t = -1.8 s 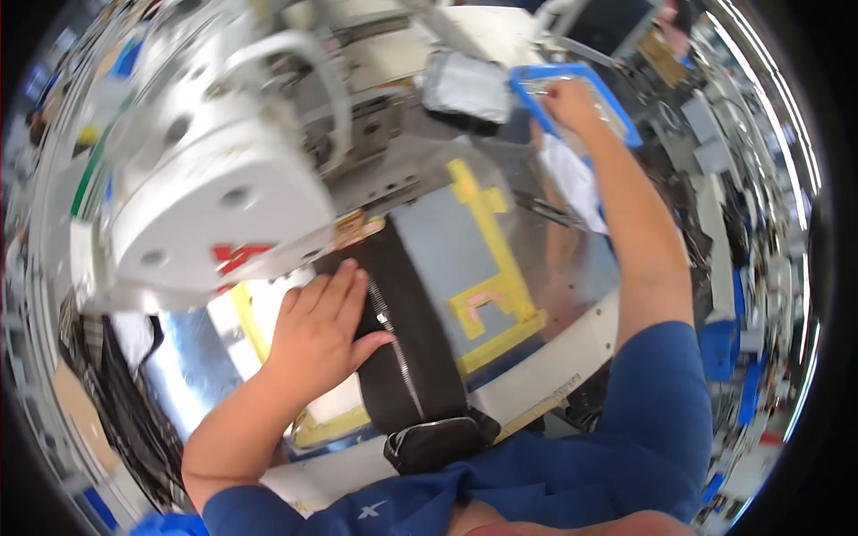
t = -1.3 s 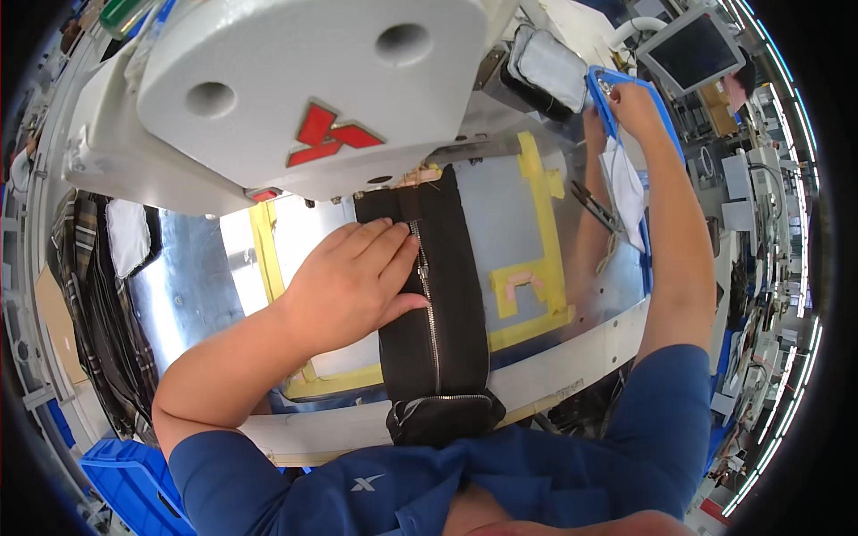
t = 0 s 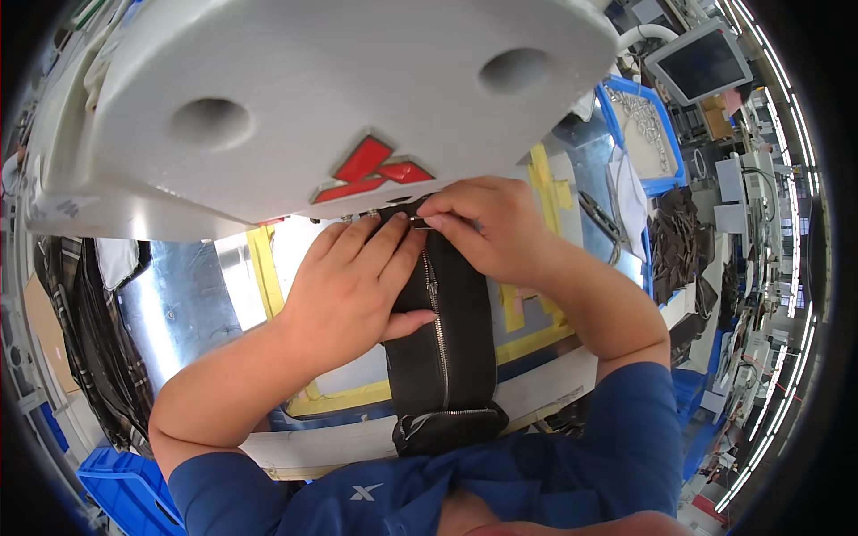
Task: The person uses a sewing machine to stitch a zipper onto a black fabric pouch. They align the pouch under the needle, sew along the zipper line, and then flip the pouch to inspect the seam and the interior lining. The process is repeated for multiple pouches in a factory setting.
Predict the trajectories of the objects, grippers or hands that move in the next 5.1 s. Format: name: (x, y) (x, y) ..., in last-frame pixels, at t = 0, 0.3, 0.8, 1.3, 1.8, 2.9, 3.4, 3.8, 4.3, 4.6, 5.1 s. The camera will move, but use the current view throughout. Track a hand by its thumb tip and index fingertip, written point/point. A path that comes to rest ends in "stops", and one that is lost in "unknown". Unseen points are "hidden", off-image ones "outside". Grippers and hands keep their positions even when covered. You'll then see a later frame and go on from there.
black zippered fabric panel: (441, 335) (441, 341) (441, 335) (442, 339) (440, 336) (427, 340) (406, 342) (403, 345) (408, 356) (410, 368) (415, 365)
left hand: (418, 314)/(414, 230) (417, 321)/(412, 242) (417, 319)/(415, 228) (411, 320)/(412, 228) (410, 311)/(412, 225) (402, 281)/(396, 231) (385, 279)/(374, 224) (392, 281)/(367, 230) (412, 329)/(372, 219) (414, 344)/(370, 220) (416, 338)/(364, 215)
right hand: (433, 220)/(427, 210) (434, 235)/(428, 221) (427, 198)/(427, 191) (443, 237)/(423, 214) (440, 241)/(426, 210) (427, 222)/(418, 202) (412, 228)/(403, 212) (407, 239)/(397, 214) (395, 295)/(396, 212) stops

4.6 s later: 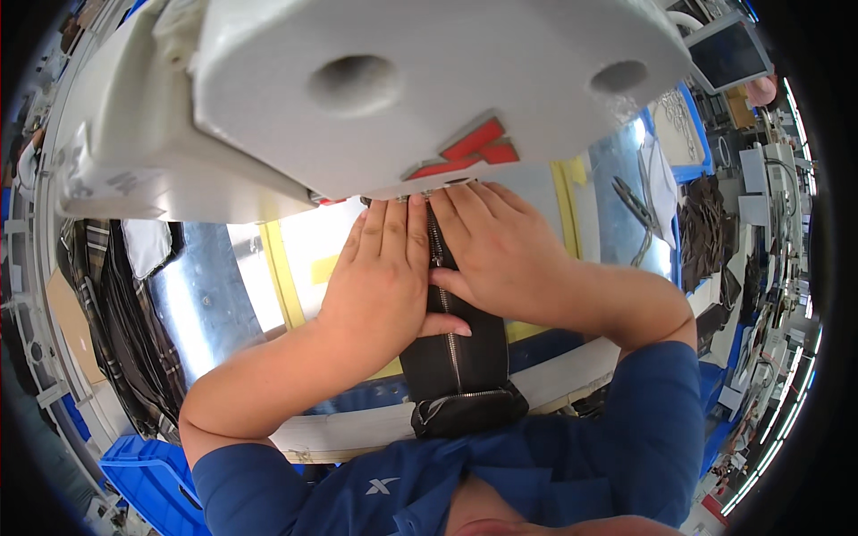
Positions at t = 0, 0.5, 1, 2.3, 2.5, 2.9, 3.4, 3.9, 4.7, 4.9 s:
black zippered fabric panel: (453, 348) (457, 346) (454, 344) (454, 346) (455, 304) (459, 322) (457, 386) (463, 379) stops
small black pouch with white lining: (605, 66) (605, 66) (605, 66) (605, 66) (605, 66) (591, 53) (469, 314) (462, 312) (452, 313) (451, 313)
left hand: (455, 325)/(414, 201) (457, 319)/(407, 197) (451, 309)/(411, 187) (412, 292)/(400, 193) (425, 328)/(405, 197) (435, 301)/(419, 221) (416, 260)/(393, 212) (392, 250)/(393, 242) (402, 267)/(397, 254) (405, 266)/(400, 253)
right hand: (439, 277)/(442, 194) (437, 270)/(440, 190) (433, 269)/(439, 189) (433, 309)/(444, 287) (483, 231)/(486, 219) (593, 93)/(597, 86) (541, 243)/(542, 209) (469, 243)/(466, 231) (442, 259)/(439, 248) (441, 258)/(434, 246)

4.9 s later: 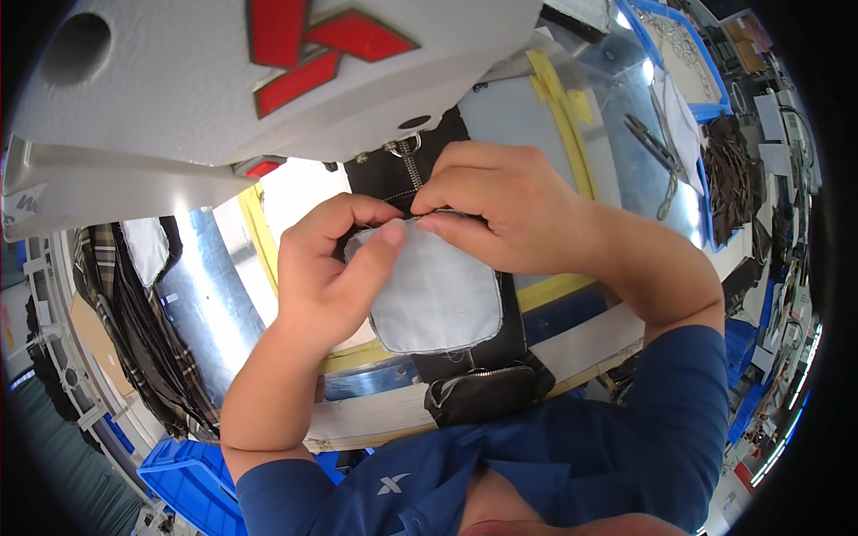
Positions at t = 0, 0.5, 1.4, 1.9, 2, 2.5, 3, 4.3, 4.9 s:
small black pouch with white lining: (432, 284) (432, 285) (430, 287) (436, 272) (437, 254) (419, 200) (413, 200) (435, 194) (437, 188)
left hand: (395, 236)/(389, 222) (391, 228)/(386, 221) (397, 234)/(393, 222) (372, 199)/(360, 200) (369, 186)/(354, 187) (349, 156)/(344, 134) (343, 149)/(340, 123) (361, 151)/(355, 128) (360, 157)/(350, 135)
right hand: (433, 222)/(421, 210) (436, 221)/(428, 208) (427, 220)/(423, 211) (423, 183)/(426, 177) (421, 165)/(429, 160) (413, 126)/(432, 119) (409, 128)/(426, 121) (432, 119)/(447, 114) (440, 117)/(454, 115)

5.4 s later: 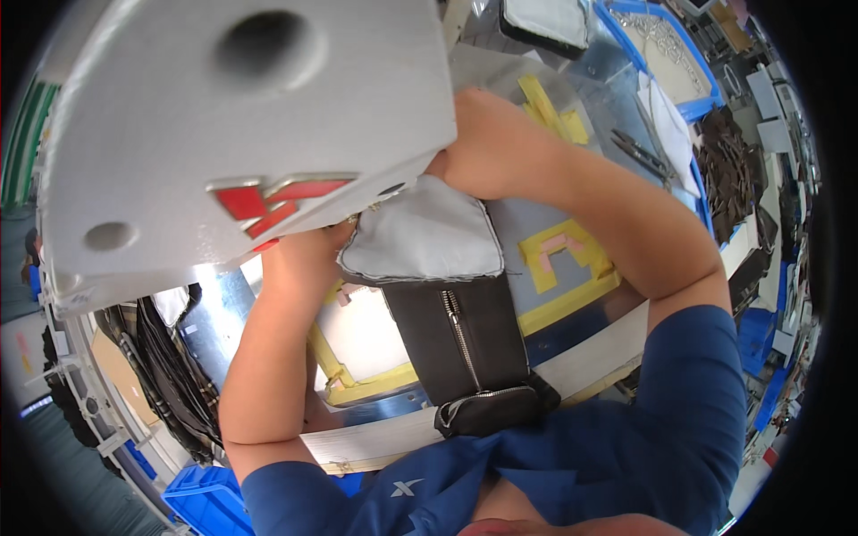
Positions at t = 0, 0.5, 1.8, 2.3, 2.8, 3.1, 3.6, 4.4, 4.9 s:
black zippered fabric panel: (456, 322) (456, 322) (456, 322) (456, 322) (456, 322) (456, 322) (482, 314) (640, 282) (702, 362)
metal D-ring: hidden hidden hidden hidden hidden hidden hidden (754, 305) (763, 395)
small black pouch with white lining: (424, 228) (458, 235) (440, 223) (426, 229) (444, 223) (445, 228) (470, 204) (747, 198) (774, 331)
left hand: (348, 213)/(337, 188) (430, 320)/(410, 268) (410, 307)/(402, 260) (420, 317)/(398, 255) (440, 322)/(443, 253) (441, 324)/(451, 253) (453, 434)/(487, 416) (456, 423)/(481, 421) (631, 455)/(657, 452)
right hand: (423, 153)/(435, 148) (440, 153)/(446, 148) (434, 163)/(422, 152) (419, 169)/(403, 151) (445, 143)/(445, 140) (443, 143)/(453, 142) (472, 156)/(481, 146) (786, 235)/(785, 225) (792, 347)/(795, 338)

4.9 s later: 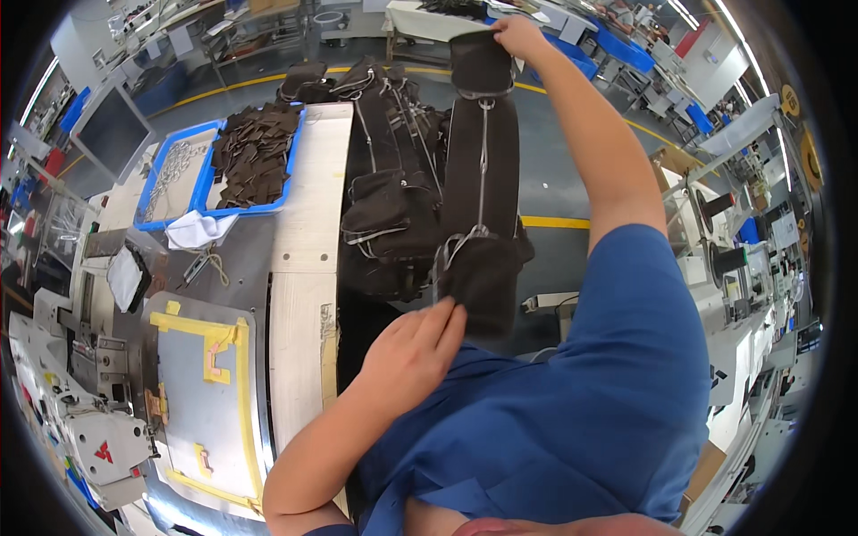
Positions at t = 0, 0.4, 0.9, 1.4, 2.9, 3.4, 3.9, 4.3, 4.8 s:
small black pouch with white lining: (481, 63) (460, 120) (460, 120) (460, 120) hidden hidden hidden hidden hidden
black zippered panel with plaid ends: hidden hidden hidden hidden outside outside (200, 514) (230, 507) (181, 453)
left hand: (448, 344)/(458, 311) (293, 410)/(274, 395) (266, 438)/(249, 429) (268, 437)/(249, 428) outside unknown
right hand: (494, 35)/(489, 30) (471, 122)/(484, 121) (481, 239)/(483, 213) (460, 271)/(466, 235) (234, 335)/(232, 333) (230, 421)/(211, 414) (275, 508)/(273, 501) (273, 477)/(280, 483) (258, 458)/(236, 449)

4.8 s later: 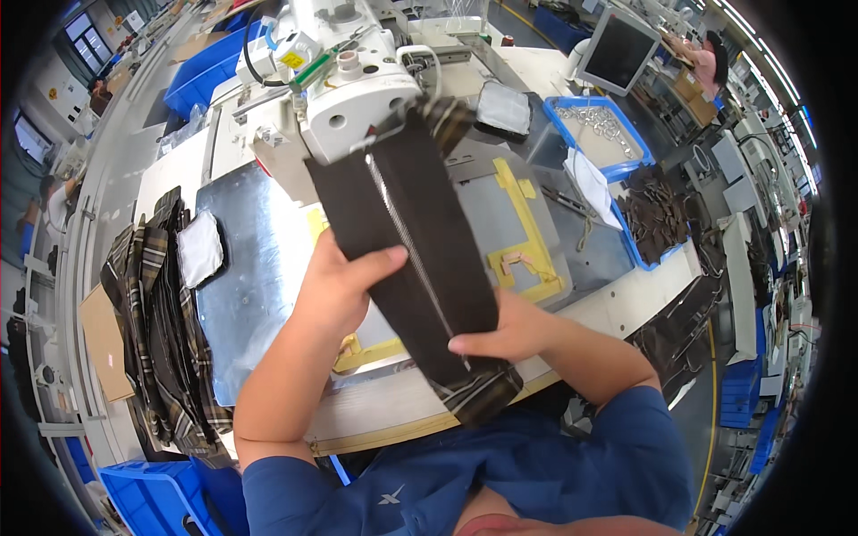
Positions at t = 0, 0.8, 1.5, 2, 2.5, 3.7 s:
black zippered panel with plaid ends: (413, 255) (444, 295) (443, 309) (443, 313) (434, 329) (423, 325)
left hand: (406, 246)/(405, 209) (444, 319)/(439, 296) (414, 326)/(425, 316) (414, 333)/(440, 330) (405, 353)/(443, 356) (403, 352)/(427, 363)
right hand: (459, 354)/(431, 312) (459, 286)/(434, 256) (444, 297)/(422, 263) (443, 290)/(418, 268) (438, 316)/(418, 268) (457, 295)/(445, 287)

